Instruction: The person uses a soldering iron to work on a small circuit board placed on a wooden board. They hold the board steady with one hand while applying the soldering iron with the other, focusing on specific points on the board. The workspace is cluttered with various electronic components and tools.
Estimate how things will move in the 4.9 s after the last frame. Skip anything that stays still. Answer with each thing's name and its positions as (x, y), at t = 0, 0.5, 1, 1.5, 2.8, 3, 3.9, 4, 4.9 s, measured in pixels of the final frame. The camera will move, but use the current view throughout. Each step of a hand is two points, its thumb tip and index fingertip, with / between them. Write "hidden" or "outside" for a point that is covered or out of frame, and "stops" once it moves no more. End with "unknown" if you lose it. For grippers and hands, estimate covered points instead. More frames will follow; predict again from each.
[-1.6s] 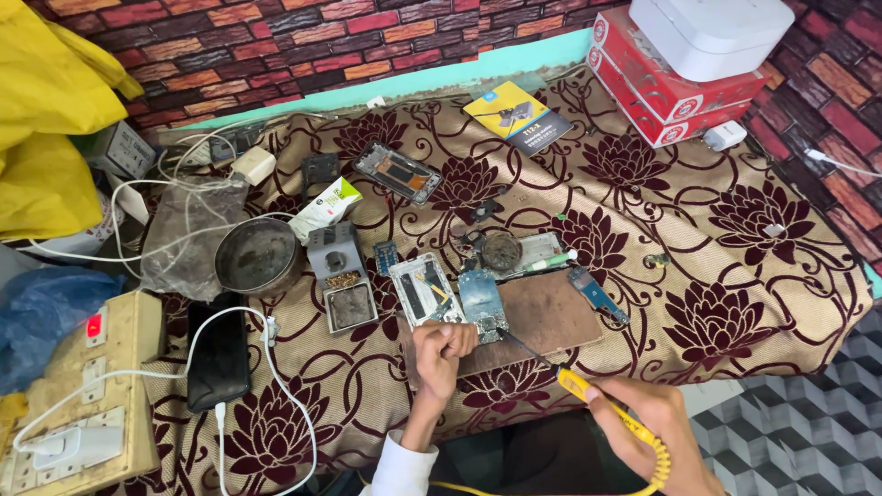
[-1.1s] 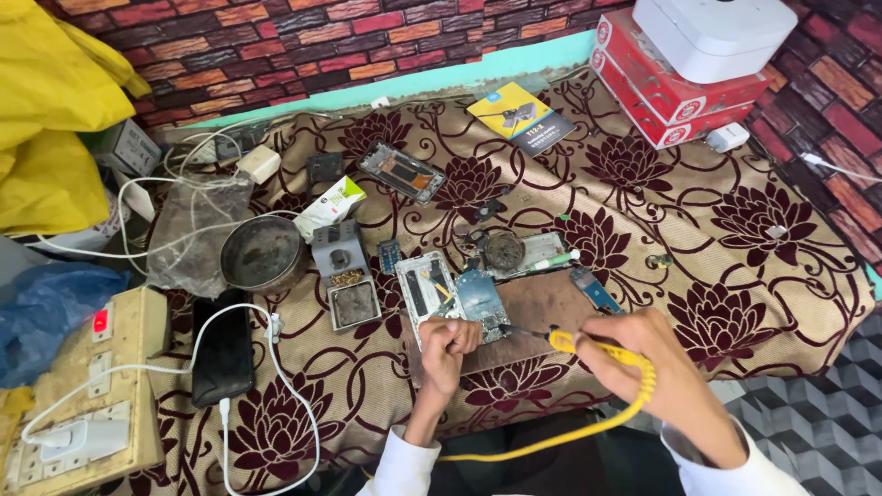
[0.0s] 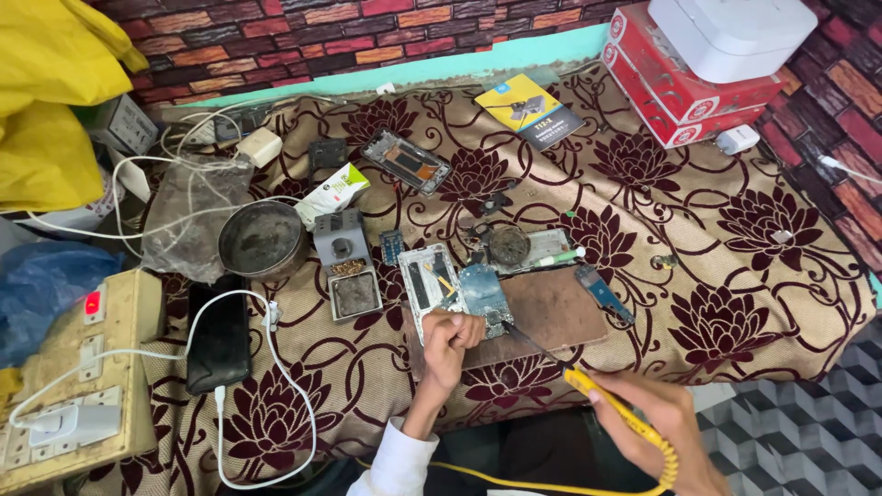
yellow soldering iron: (582, 383) (575, 400) (578, 396) (580, 392) (580, 398) (580, 399) (568, 399) (569, 398) (576, 389)
right hand: (598, 400)/(594, 376) (590, 421)/(590, 395) (594, 413)/(593, 391) (594, 409)/(593, 390) (595, 427)/(594, 413) (590, 422)/(592, 413) (581, 418)/(582, 395) (582, 419)/(582, 395) (585, 407)/(579, 384)

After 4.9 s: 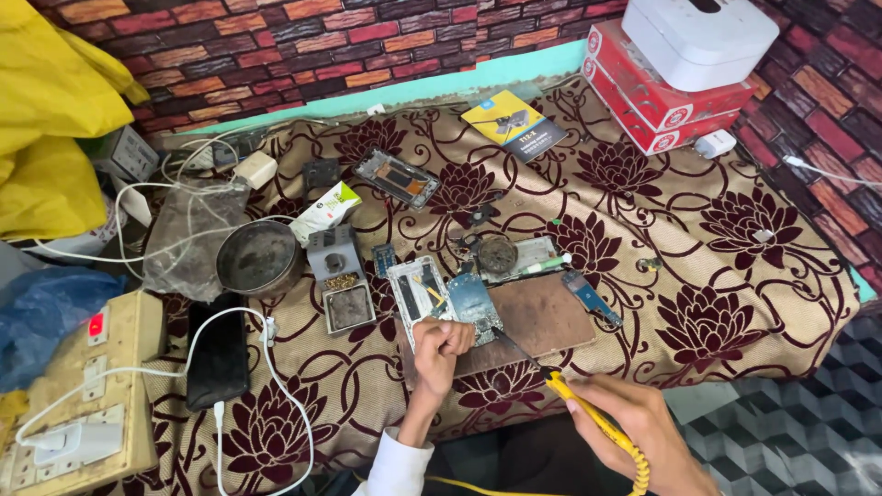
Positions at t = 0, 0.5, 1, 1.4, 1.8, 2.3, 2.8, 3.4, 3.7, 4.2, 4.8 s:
yellow soldering iron: (562, 390) (571, 358) (573, 363) (575, 358) (575, 360) (573, 362) (568, 356) stops
right hand: (572, 407)/(565, 385) (591, 358)/(584, 371) (588, 372)/(581, 356) (598, 368)/(586, 354) (597, 368)/(587, 355) (591, 367)/(584, 355) (590, 366)/(581, 355) (582, 373)/(576, 356) (589, 361)/(580, 360) (582, 371)/(575, 350) (583, 368)/(576, 350)

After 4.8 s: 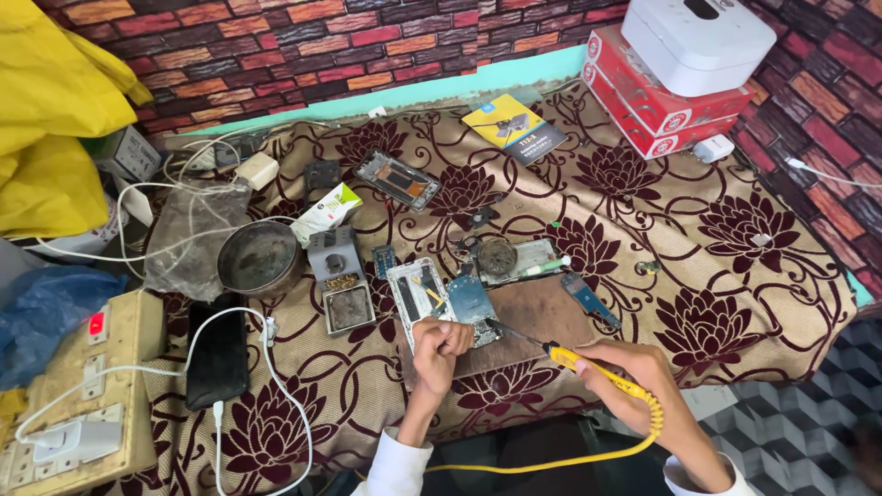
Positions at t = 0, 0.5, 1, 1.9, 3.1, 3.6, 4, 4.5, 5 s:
yellow soldering iron: (566, 358) (569, 353) (576, 351) (574, 354) (577, 357) (580, 356) (585, 355) (582, 355) (577, 356)
right hand: (582, 371)/(575, 353) (592, 356)/(580, 359) (601, 361)/(587, 343) (596, 358)/(584, 346) (603, 363)/(592, 356) (610, 363)/(594, 351) (614, 360)/(598, 350) (608, 360)/(594, 350) (603, 361)/(589, 351)

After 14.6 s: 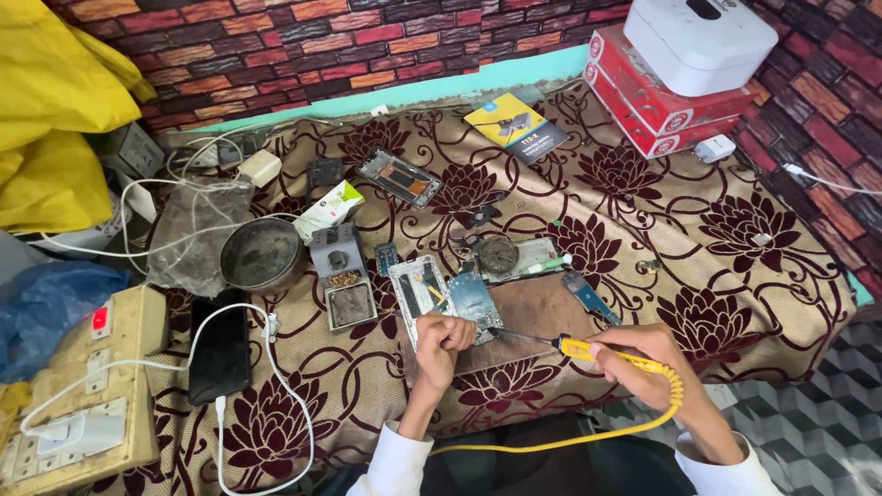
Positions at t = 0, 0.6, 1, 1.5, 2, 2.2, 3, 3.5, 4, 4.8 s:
right hand: (602, 354)/(588, 348) (598, 356)/(586, 356) (597, 357)/(584, 353) (611, 355)/(599, 349) (612, 352)/(605, 366) (612, 352)/(605, 365) (613, 356)/(608, 369) (606, 358)/(594, 356) (605, 358)/(594, 364) (596, 363)/(586, 361)

